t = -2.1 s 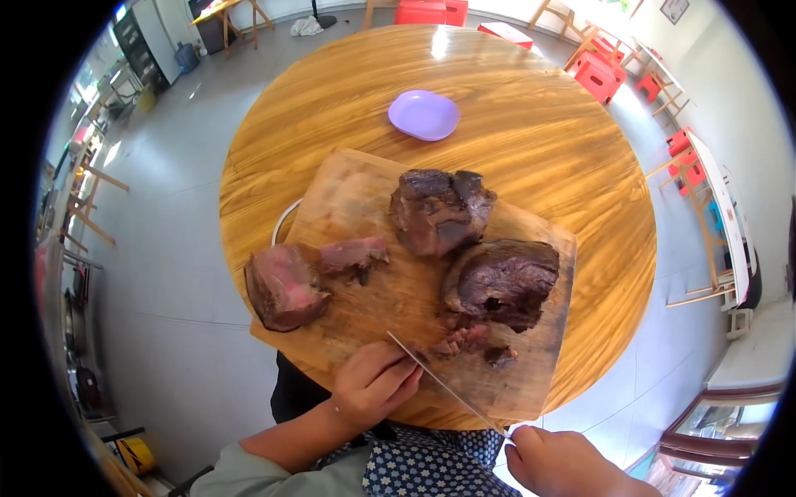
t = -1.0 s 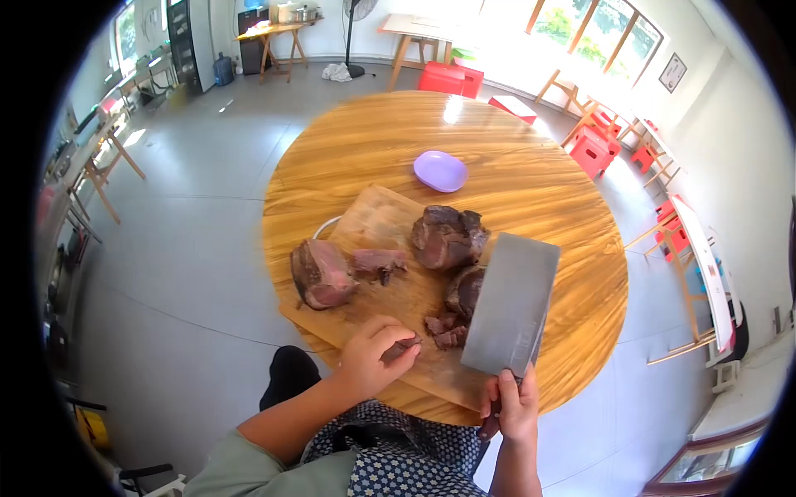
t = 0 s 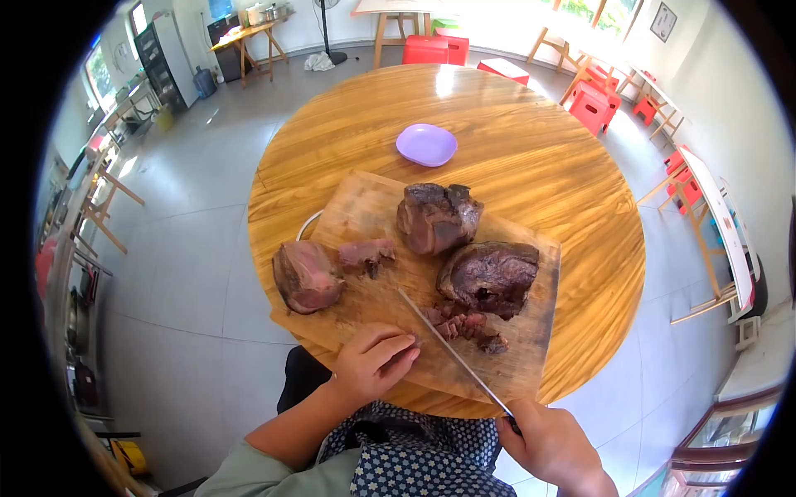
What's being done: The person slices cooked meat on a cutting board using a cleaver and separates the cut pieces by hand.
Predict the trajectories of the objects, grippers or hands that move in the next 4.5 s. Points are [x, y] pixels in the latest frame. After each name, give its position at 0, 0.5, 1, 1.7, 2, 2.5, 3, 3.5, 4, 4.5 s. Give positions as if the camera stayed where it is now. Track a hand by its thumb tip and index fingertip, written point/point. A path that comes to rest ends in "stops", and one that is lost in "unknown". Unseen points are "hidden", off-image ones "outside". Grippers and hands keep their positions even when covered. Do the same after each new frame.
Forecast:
steel cleaver with dark handle: [458, 355] [438, 368] [454, 379] [429, 357] [445, 368] [394, 321] [446, 331] [422, 355] [452, 379] [411, 341]
right hand: [499, 427]/[514, 418] [495, 431]/[506, 424] [513, 439]/[515, 423] [510, 418]/[501, 395] [519, 426]/[504, 396] [451, 378]/[467, 370] [494, 404]/[513, 396] [487, 414]/[496, 403] [532, 433]/[527, 413] [488, 396]/[493, 386]

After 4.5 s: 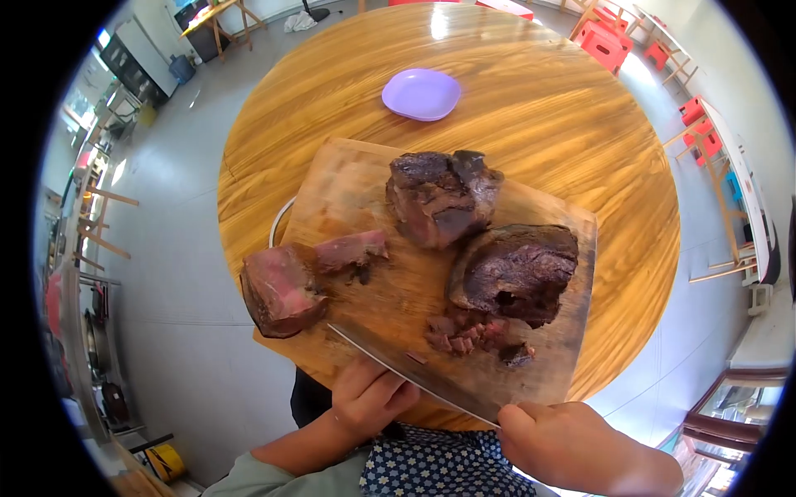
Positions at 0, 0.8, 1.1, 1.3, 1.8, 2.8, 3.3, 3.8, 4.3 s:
steel cleaver with dark handle: [415, 374] [443, 337] [452, 372] [435, 393] [454, 410] [414, 374] [465, 342] [438, 390] [432, 396]
right hand: [510, 441]/[517, 431] [504, 406]/[525, 391] [519, 449]/[542, 439] [508, 457]/[528, 448] [539, 473]/[539, 458] [503, 437]/[515, 424] [526, 429]/[547, 415] [510, 457]/[532, 448] [510, 459]/[530, 451]

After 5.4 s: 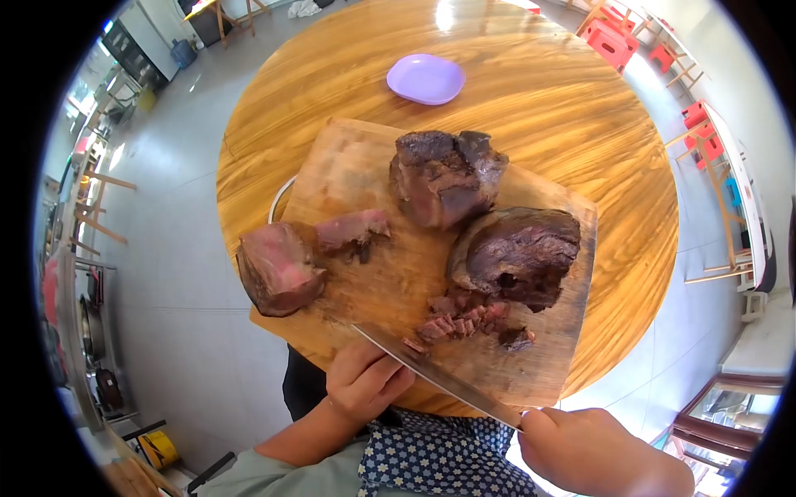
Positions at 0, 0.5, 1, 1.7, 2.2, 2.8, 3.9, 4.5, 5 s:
steel cleaver with dark handle: [439, 376] [354, 330] [459, 324] [465, 329] [469, 343] [473, 341] [436, 368] [435, 379] [438, 378]
small piece of cooked meat: hidden hidden [402, 362] [370, 362] [382, 353] [379, 362] [376, 352] [377, 353] [384, 346]
left hand: [404, 359]/[400, 351] [404, 354]/[399, 349] [408, 358]/[402, 352] [381, 364]/[370, 348] [375, 362]/[392, 361] [395, 367]/[390, 356] [397, 356]/[391, 348] stops
right hand: [535, 436]/[533, 423] [462, 388]/[460, 380] [521, 410]/[542, 399] [516, 414]/[538, 407] [517, 423]/[539, 416] [518, 424]/[538, 412] [493, 450]/[515, 440] [490, 452]/[514, 447] [496, 452]/[510, 442]

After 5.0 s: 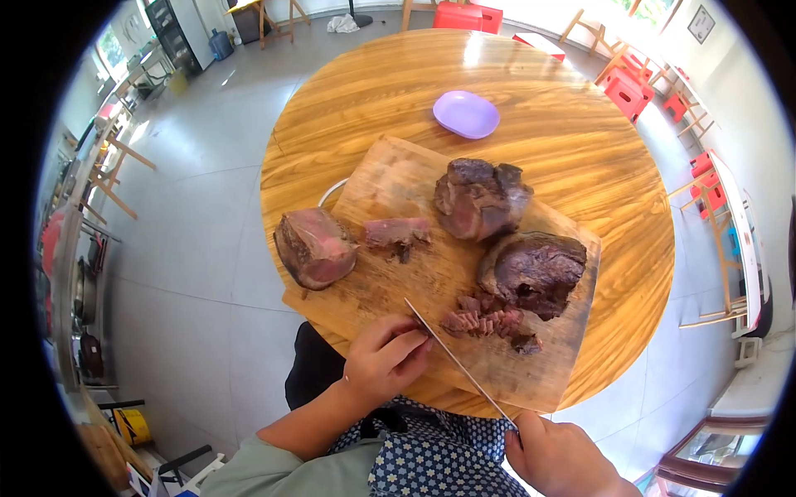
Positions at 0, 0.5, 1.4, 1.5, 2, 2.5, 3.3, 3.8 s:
steel cleaver with dark handle: [461, 367] [468, 349] [472, 360] [475, 358] [472, 373] [457, 380] [445, 362] [413, 301]
small piece of cooked meat: [415, 335] [419, 336] [423, 354] [419, 353] [422, 349] [415, 356] [404, 363] [414, 354]
right hand: [509, 437]/[521, 429] [517, 429]/[537, 424] [505, 434]/[526, 430] [507, 436]/[529, 431] [513, 441]/[527, 429] [517, 448]/[519, 438] [510, 426]/[513, 421] [478, 373]/[494, 366]

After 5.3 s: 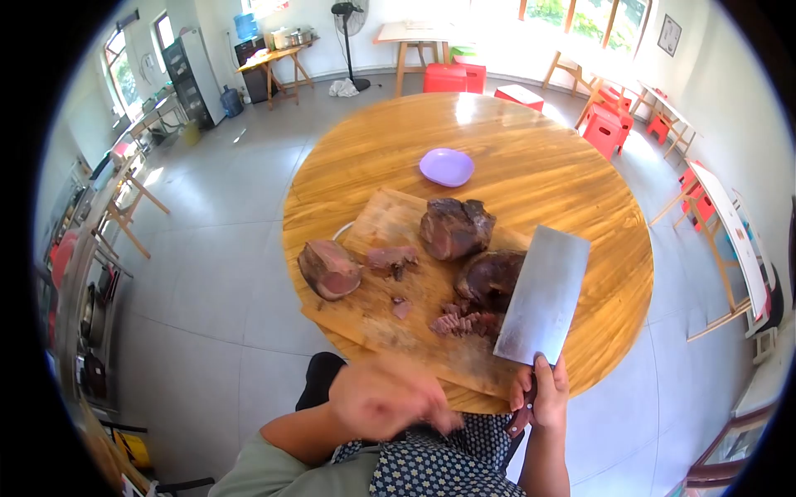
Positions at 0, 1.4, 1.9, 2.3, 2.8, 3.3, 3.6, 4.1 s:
steel cleaver with dark handle: [541, 301] [535, 301] [543, 299] [545, 303] [550, 301] [543, 302] [550, 303] [565, 302]
meat chunk with pink cut face: [330, 268] [330, 268] [330, 268] [330, 268] [330, 268] [351, 260] [358, 256] [358, 270]
left hand: [424, 421]/[427, 404] outside [393, 450]/[396, 435] [353, 348]/[346, 338] [280, 268]/[277, 264] [324, 255]/[321, 252] [327, 247]/[323, 242] [302, 279]/[299, 275]
right hand: [541, 356]/[536, 349] [538, 358]/[537, 342] [534, 354]/[531, 364] [542, 362]/[537, 367] [548, 355]/[548, 337] [542, 358]/[539, 349] [544, 359]/[542, 348] [559, 353]/[556, 344]

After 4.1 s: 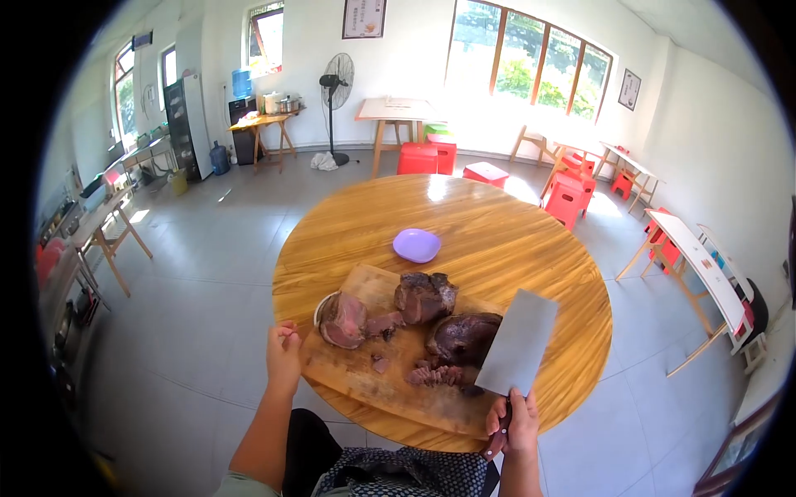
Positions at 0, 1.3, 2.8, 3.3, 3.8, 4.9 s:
steel cleaver with dark handle: [517, 348] [534, 344] [546, 350] [543, 354] [546, 355] [573, 360]
left hand: [294, 335]/[291, 331] [294, 353]/[289, 347] [390, 396]/[393, 388] [390, 393]/[392, 384] [391, 396]/[391, 388] [408, 392]/[410, 387]
right hand: [517, 389]/[513, 383] [533, 383]/[529, 382] [551, 370]/[534, 384] [552, 370]/[531, 389] [539, 378]/[539, 374] [561, 385]/[556, 387]

